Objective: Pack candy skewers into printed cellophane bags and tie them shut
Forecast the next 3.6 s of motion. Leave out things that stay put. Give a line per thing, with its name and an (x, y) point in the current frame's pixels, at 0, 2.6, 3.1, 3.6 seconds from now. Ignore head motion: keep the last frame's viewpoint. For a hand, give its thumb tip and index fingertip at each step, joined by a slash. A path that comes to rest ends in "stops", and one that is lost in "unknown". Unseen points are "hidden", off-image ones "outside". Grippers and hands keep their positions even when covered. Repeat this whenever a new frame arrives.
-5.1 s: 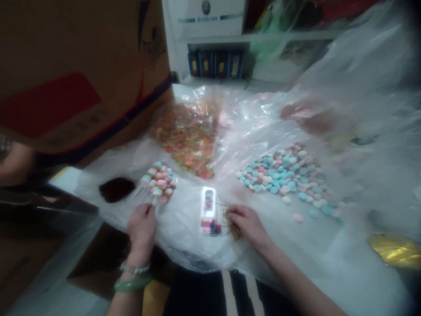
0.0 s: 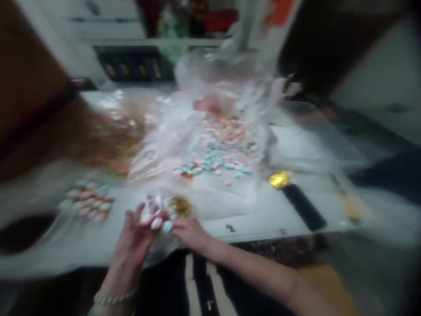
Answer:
pastel candy skewer: (157, 223) hidden hidden (171, 207)

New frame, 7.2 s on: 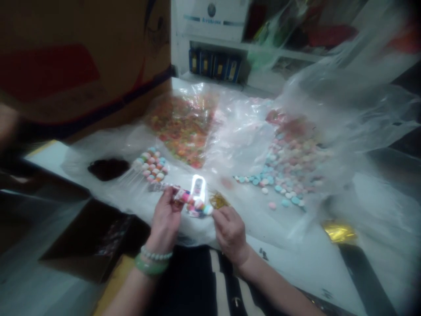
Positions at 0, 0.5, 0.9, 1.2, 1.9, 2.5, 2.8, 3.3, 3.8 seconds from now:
pastel candy skewer: (196, 205) (199, 204) (196, 204) (196, 205) (197, 205) (197, 205) (193, 206) (180, 207) (177, 204)
printed cellophane bag: (171, 190) (179, 192) (179, 193) (180, 192) (182, 191) (183, 191) (179, 193) (170, 198) (165, 198)
left hand: (171, 187)/(172, 189) (185, 190)/(185, 190) (181, 191)/(189, 193) (182, 189)/(191, 193) (191, 191)/(196, 196) (189, 191)/(197, 197) (189, 193)/(192, 198) (175, 197)/(179, 199) (173, 198)/(172, 199)
right hand: (219, 218)/(210, 215) (217, 214)/(212, 215) (213, 215)/(207, 216) (216, 217)/(206, 215) (211, 220)/(212, 220) (207, 221)/(214, 221) (205, 221)/(212, 221) (194, 221)/(193, 224) (195, 216)/(190, 221)

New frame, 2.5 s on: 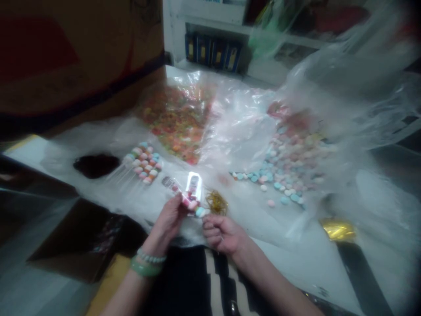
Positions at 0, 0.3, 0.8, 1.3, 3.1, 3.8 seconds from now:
pastel candy skewer: (191, 205) (188, 206) (174, 208) (169, 204) (170, 219) (179, 204)
printed cellophane bag: (177, 190) (172, 192) (162, 198) (157, 198) (155, 215) (169, 195)
left hand: (183, 190)/(191, 196) (183, 192)/(186, 198) (167, 197)/(172, 198) (165, 198)/(164, 199) (158, 212)/(163, 212) (180, 197)/(181, 197)
right hand: (203, 222)/(210, 221) (201, 222)/(207, 221) (188, 222)/(187, 225) (189, 217)/(184, 222) (182, 237)/(188, 234) (191, 219)/(188, 223)

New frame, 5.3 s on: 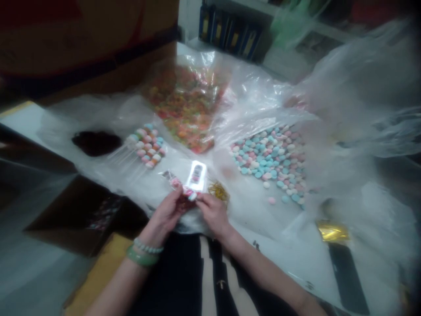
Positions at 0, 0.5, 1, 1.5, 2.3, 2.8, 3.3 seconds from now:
pastel candy skewer: (184, 190) (184, 192) (183, 191) (183, 188) (181, 188) (161, 191) (158, 198)
printed cellophane bag: (175, 183) (174, 186) (176, 187) (180, 186) (178, 187) (158, 189) (155, 195)
left hand: (182, 186)/(190, 190) (183, 188)/(190, 196) (184, 190)/(186, 187) (192, 187)/(193, 187) (194, 192)/(194, 188) (184, 191)/(185, 195) (180, 211)/(180, 207)

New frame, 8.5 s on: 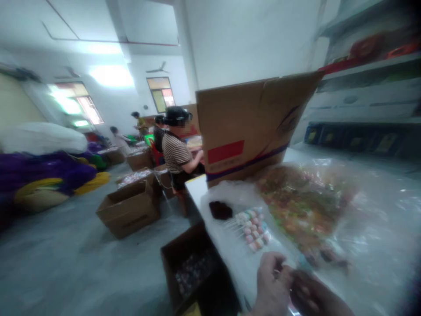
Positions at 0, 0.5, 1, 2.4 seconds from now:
pastel candy skewer: (293, 279) outside (195, 256) hidden
printed cellophane bag: (291, 277) outside (194, 256) hidden
gold twist tie: hidden outside (198, 248) hidden
left hand: (294, 267)/(291, 266) outside (199, 261)/(197, 260) (276, 223)/(274, 226)
right hand: (293, 268)/(292, 283) outside outside (334, 306)/outside

